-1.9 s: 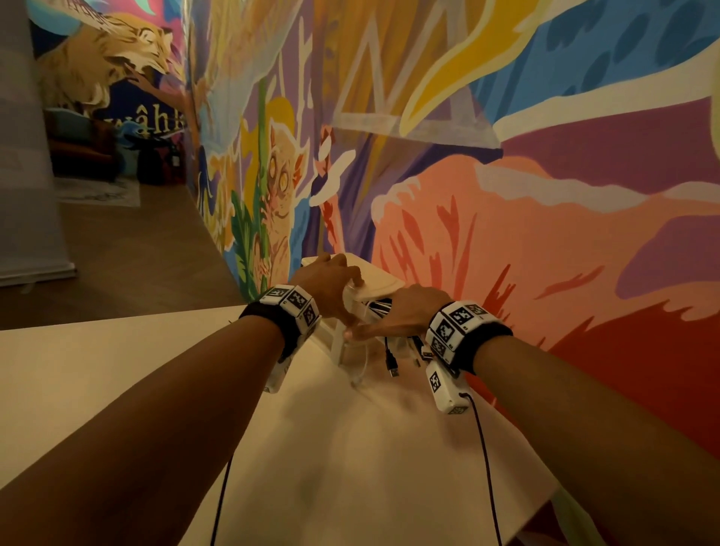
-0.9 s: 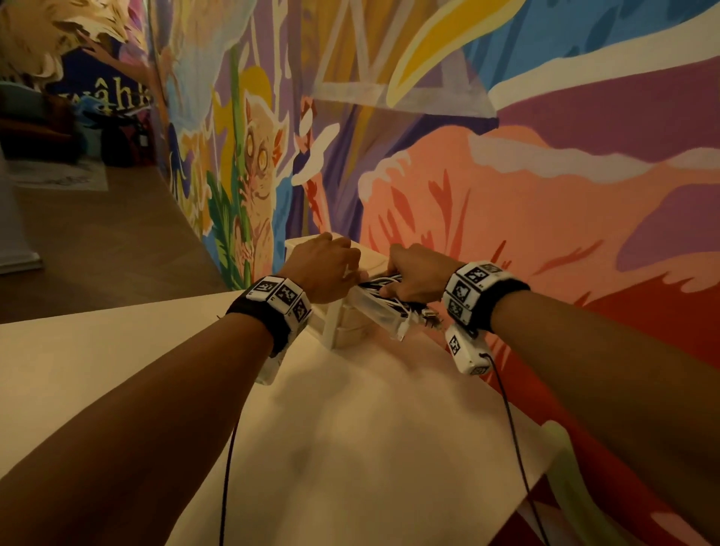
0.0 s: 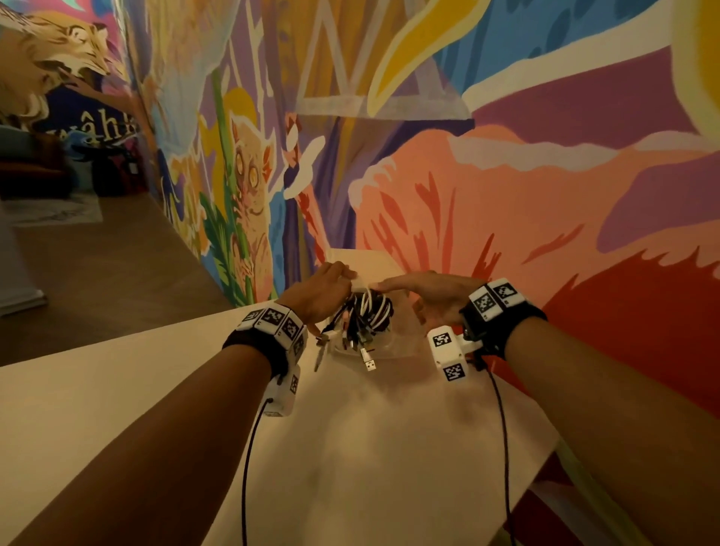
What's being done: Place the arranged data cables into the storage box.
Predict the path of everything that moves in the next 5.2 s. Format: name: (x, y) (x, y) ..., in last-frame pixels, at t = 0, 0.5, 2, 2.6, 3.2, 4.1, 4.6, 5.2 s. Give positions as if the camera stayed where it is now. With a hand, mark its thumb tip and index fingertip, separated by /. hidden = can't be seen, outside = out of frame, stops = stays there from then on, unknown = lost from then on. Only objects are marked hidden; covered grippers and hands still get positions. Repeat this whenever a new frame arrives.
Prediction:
bundle of black and white data cables: (363, 316) (379, 316) (371, 316) (365, 308) (368, 310) (368, 303) (360, 306) (359, 303)
left hand: (347, 281)/(351, 275) (379, 300)/(353, 274) (363, 309)/(351, 274) (364, 301)/(352, 272) (318, 317)/(321, 309) (357, 311)/(352, 298) (343, 316)/(349, 304) (346, 304)/(340, 302)
right hand: (373, 293)/(377, 301) (391, 293)/(404, 312) (377, 319)/(375, 312) (372, 305)/(378, 306) (416, 296)/(411, 300) (369, 321)/(371, 298) (370, 333)/(368, 322) (362, 328)/(357, 318)

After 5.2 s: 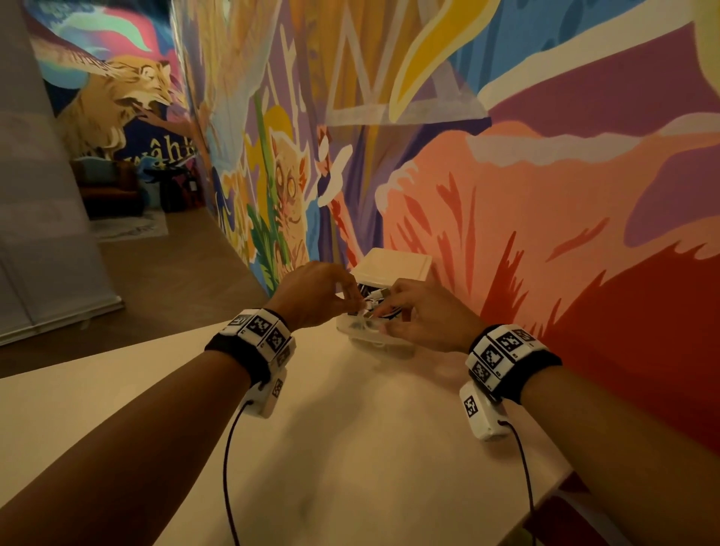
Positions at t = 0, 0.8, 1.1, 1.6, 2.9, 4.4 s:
bundle of black and white data cables: (376, 303) (391, 299) (388, 317) (390, 316) (384, 311) (379, 304)
left hand: (363, 304)/(358, 303) (377, 332)/(380, 307) (373, 351)/(371, 326) (386, 313)/(368, 308) (363, 325)/(370, 317) (376, 330)/(362, 274)
right hand: (376, 326)/(373, 317) (399, 327)/(393, 311) (406, 348)/(387, 312) (401, 345)/(383, 320) (406, 335)/(388, 321) (397, 330)/(387, 302)

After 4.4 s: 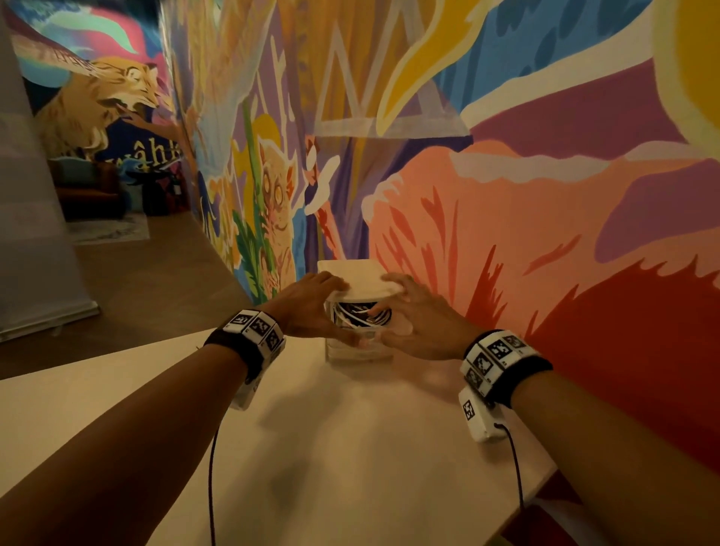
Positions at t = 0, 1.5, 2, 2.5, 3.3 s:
left hand: (360, 340)/(347, 284) (344, 298)/(348, 286) (341, 316)/(346, 287) (350, 318)/(346, 288) (364, 343)/(356, 287)
right hand: (380, 340)/(371, 312) (372, 333)/(347, 306) (376, 320)/(366, 296) (375, 350)/(373, 293) (384, 345)/(378, 282)

